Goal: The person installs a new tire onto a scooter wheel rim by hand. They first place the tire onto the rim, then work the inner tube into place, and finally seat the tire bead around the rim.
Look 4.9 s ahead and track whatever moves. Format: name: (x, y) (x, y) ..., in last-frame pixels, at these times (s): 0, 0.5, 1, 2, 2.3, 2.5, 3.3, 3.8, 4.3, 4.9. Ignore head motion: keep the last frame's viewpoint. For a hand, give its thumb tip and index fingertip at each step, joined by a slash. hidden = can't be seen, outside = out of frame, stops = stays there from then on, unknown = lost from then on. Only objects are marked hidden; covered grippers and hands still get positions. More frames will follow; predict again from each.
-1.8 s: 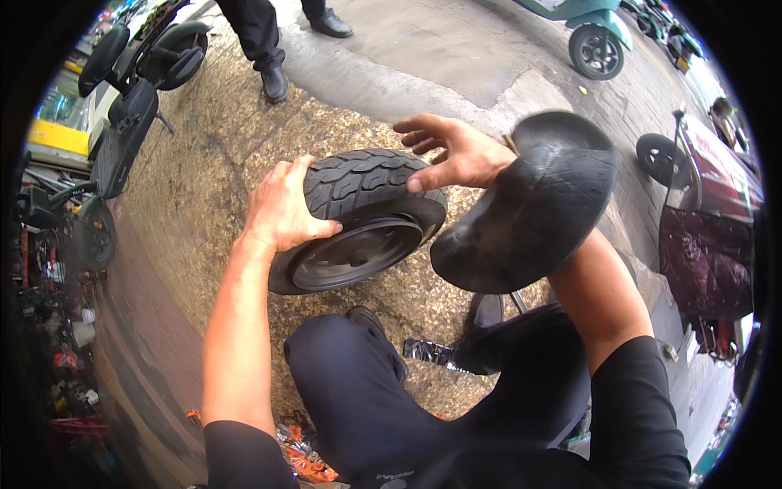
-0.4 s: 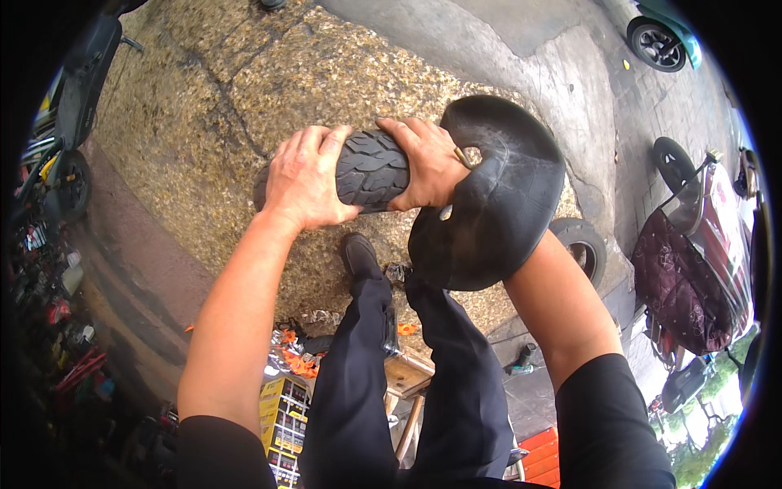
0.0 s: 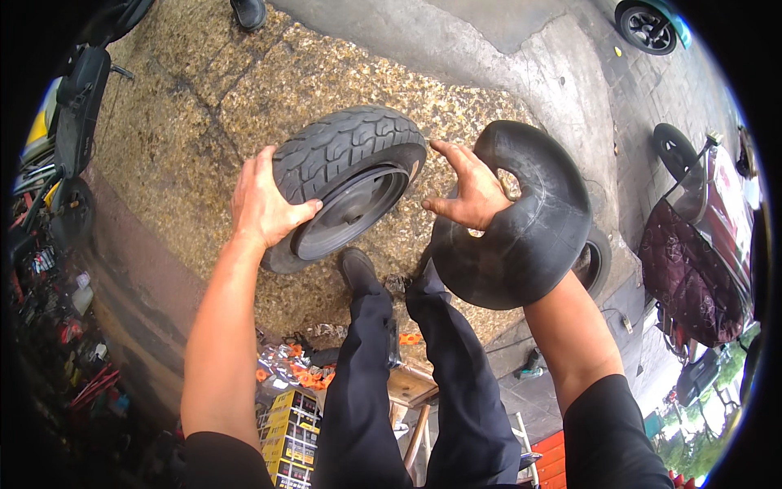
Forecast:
scooter wheel with black tire: (345, 189) (359, 200) (352, 223) (336, 213) (330, 202) (323, 193) (303, 169) (303, 151) (302, 151) (295, 150)
black rubber inner tube: (525, 220) (515, 220) (499, 227) (474, 193) (463, 191) (455, 175) (430, 145) (415, 121) (409, 115) (406, 118)
left hand: (311, 204)/(270, 145) (343, 238)/(316, 169) (349, 252)/(332, 186) (327, 176)/(308, 176) (324, 159)/(309, 166) (315, 147)/(301, 157) (291, 120)/(285, 136) (292, 97)/(287, 113) (293, 104)/(291, 120) (287, 99)/(284, 117)
right hand: (427, 205)/(433, 142) (413, 216)/(402, 146) (373, 245)/(367, 176) (356, 230)/(349, 161) (340, 226)/(345, 156) (328, 213)/(343, 146) (298, 177)/(325, 127) (289, 143)/(324, 109) (293, 147)/(324, 114) (291, 150)/(321, 107)

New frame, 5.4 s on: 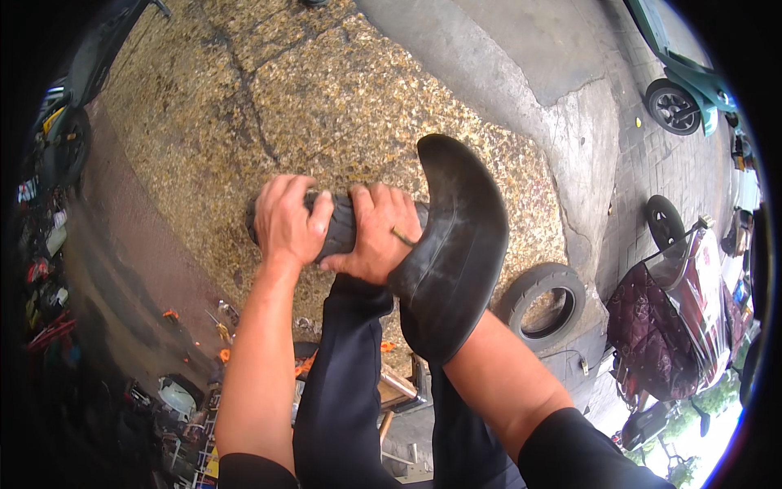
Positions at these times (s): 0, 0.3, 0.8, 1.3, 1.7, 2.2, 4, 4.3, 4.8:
scooter wheel with black tire: (340, 225) (330, 267) (309, 281) (296, 279) (300, 277) (292, 277) (295, 274) (345, 241) (406, 201)
black rubber inner tube: (457, 251) (433, 323) (479, 304) (323, 257) (296, 267) (304, 256) (316, 243) (355, 210) (403, 187)
left hand: (325, 195)/(311, 185) (274, 270)/(249, 265) (257, 297)/(245, 293) (247, 288)/(240, 283) (244, 286)/(241, 282) (246, 287)/(242, 284) (276, 308)/(241, 294) (304, 293)/(280, 266) (366, 261)/(348, 255)
right hand: (332, 260)/(356, 193) (341, 340)/(342, 286) (425, 324)/(431, 307) (318, 323)/(319, 313) (279, 322)/(295, 294) (294, 300)/(296, 282) (292, 297)/(292, 303) (328, 279)/(350, 280) (386, 262)/(391, 238)

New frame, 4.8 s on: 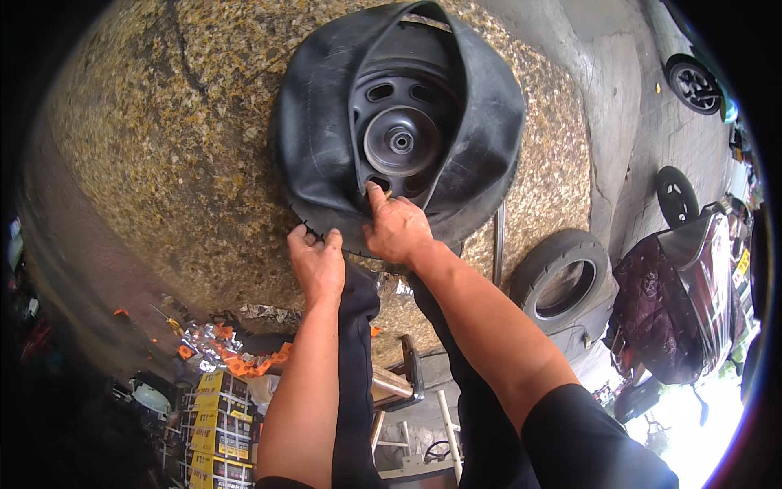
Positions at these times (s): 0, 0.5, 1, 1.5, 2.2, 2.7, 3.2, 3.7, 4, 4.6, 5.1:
scooter wheel with black tire: (398, 137) (398, 140) (397, 140) (397, 140) (393, 141) (355, 118) stops
black rubber inner tube: (393, 116) (395, 113) (389, 110) (388, 111) (389, 112) (389, 94) (388, 87) (363, 62) (369, 49) (374, 44) (382, 47)
left hand: (339, 228)/(311, 220) (409, 235)/(401, 211) (444, 213)/(435, 193) (409, 247)/(394, 227) (344, 229)/(347, 223) (297, 183)/(253, 191) (429, 193)/(404, 165) (419, 187)/(391, 170) (398, 172)/(379, 163) (299, 206)/(305, 184) (295, 215)/(302, 188)
right hand: (368, 229)/(376, 192) (470, 214)/(474, 219) (457, 169)/(456, 170) (459, 179)/(458, 181) (456, 178)/(451, 179) (372, 231)/(368, 188) (487, 121)/(497, 120) (429, 101)/(420, 84) (413, 171)/(409, 153) (367, 198)/(346, 178) (345, 216)/(334, 205)

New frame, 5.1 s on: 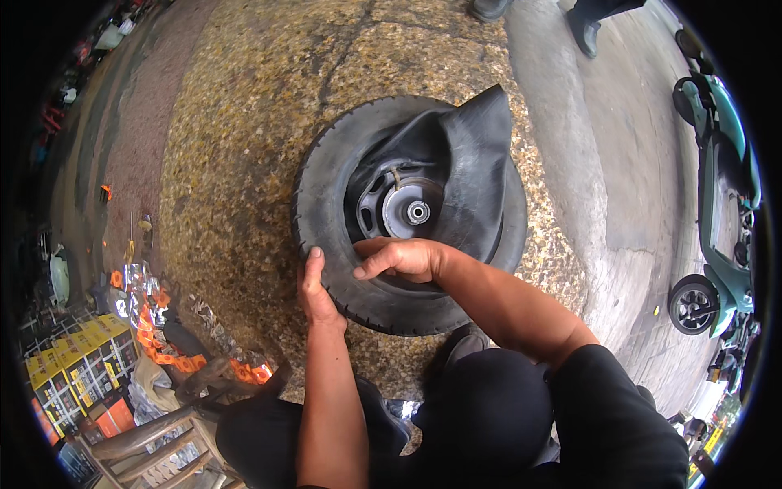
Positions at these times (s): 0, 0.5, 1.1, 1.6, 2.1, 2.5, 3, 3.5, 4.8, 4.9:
scooter wheel with black tire: (409, 214) (414, 220) (413, 219) (415, 216) (414, 218) (415, 224) (413, 226) (368, 219) stops
black rubber inner tube: (467, 171) (459, 174) (476, 176) (481, 182) (472, 175) (465, 181) (464, 186) (423, 218) (413, 211) (415, 207)
left hand: (309, 251)/(326, 239) (316, 259)/(331, 250) (314, 255)/(325, 249) (449, 281)/(441, 272) (442, 274)/(434, 273) (442, 304)/(433, 297) (458, 320)/(434, 301) (371, 307)/(357, 279) (308, 262)/(285, 254) (289, 271)/(277, 273)
right hand: (352, 277)/(342, 270) (412, 278)/(390, 276) (399, 298)/(393, 293) (479, 300)/(474, 280) (486, 305)/(463, 271) (484, 321)/(453, 279) (482, 313)/(466, 274) (454, 291)/(449, 270) (415, 271)/(421, 263) (396, 287)/(391, 274)

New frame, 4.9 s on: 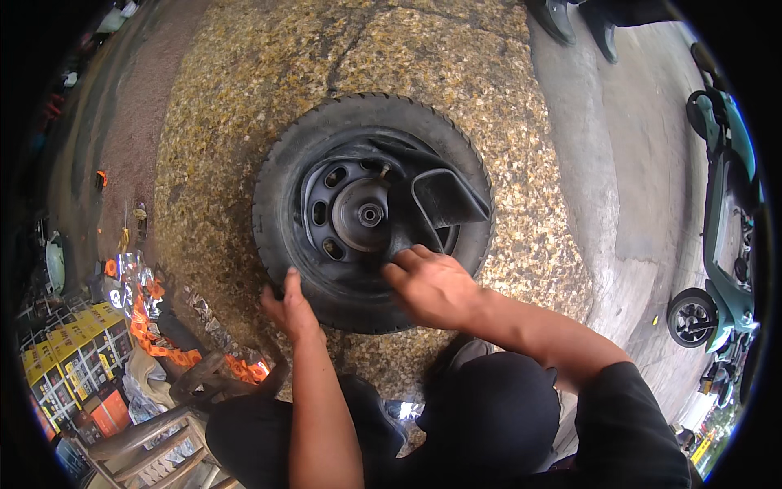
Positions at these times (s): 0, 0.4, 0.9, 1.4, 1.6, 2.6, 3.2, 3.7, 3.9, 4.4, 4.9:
scooter wheel with black tire: (371, 214) (372, 214) (370, 213) (375, 217) (380, 218) (399, 224) (414, 231) (414, 230) (414, 233) (417, 241) (421, 246)
black rubber inner tube: (428, 208) (430, 198) (431, 198) (436, 204) (437, 205) (446, 201) (420, 187) (414, 186) (411, 190) (416, 197) (415, 205)
left hand: (289, 268)/(276, 269) (285, 286)/(306, 267) (279, 281)/(300, 264) (290, 287)/(308, 270) (297, 292)/(315, 274) (341, 311)/(362, 296) (316, 272)/(290, 275) (315, 246)/(314, 237) (315, 249)/(312, 240) (321, 261)/(315, 253) (325, 273)/(320, 263)
right hand: (403, 292)/(398, 278) (379, 282)/(364, 284) (373, 284)/(357, 278) (365, 310)/(358, 297) (363, 299)/(352, 276) (343, 304)/(353, 293) (439, 333)/(441, 307) (397, 296)/(391, 287) (395, 304)/(385, 299) (381, 298)/(386, 292) (363, 277)/(368, 278)

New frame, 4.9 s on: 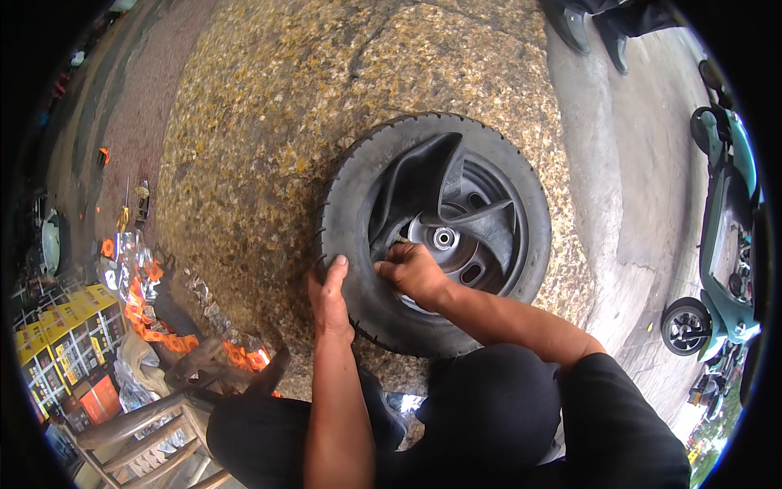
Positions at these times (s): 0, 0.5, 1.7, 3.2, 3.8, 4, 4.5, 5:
scooter wheel with black tire: (435, 236) (439, 238) (454, 214) (434, 211) (434, 211) (436, 211) (436, 217) (437, 225)
black rubber inner tube: (430, 196) (432, 196) (475, 159) (418, 174) (420, 176) (418, 183) (414, 192) (408, 199)
left hand: (339, 258)/(330, 249) (340, 268)/(338, 258) (370, 294)/(386, 270) (326, 251)/(325, 253) (364, 205)/(308, 154) (361, 208)/(307, 150) (356, 222)/(301, 158) (363, 236)/(299, 179)
right hand: (375, 265)/(378, 266) (389, 249)/(403, 240) (442, 240)/(431, 216) (381, 254)/(390, 232) (377, 226)/(382, 206) (379, 227)/(392, 199) (373, 221)/(369, 222) (365, 222)/(365, 236)

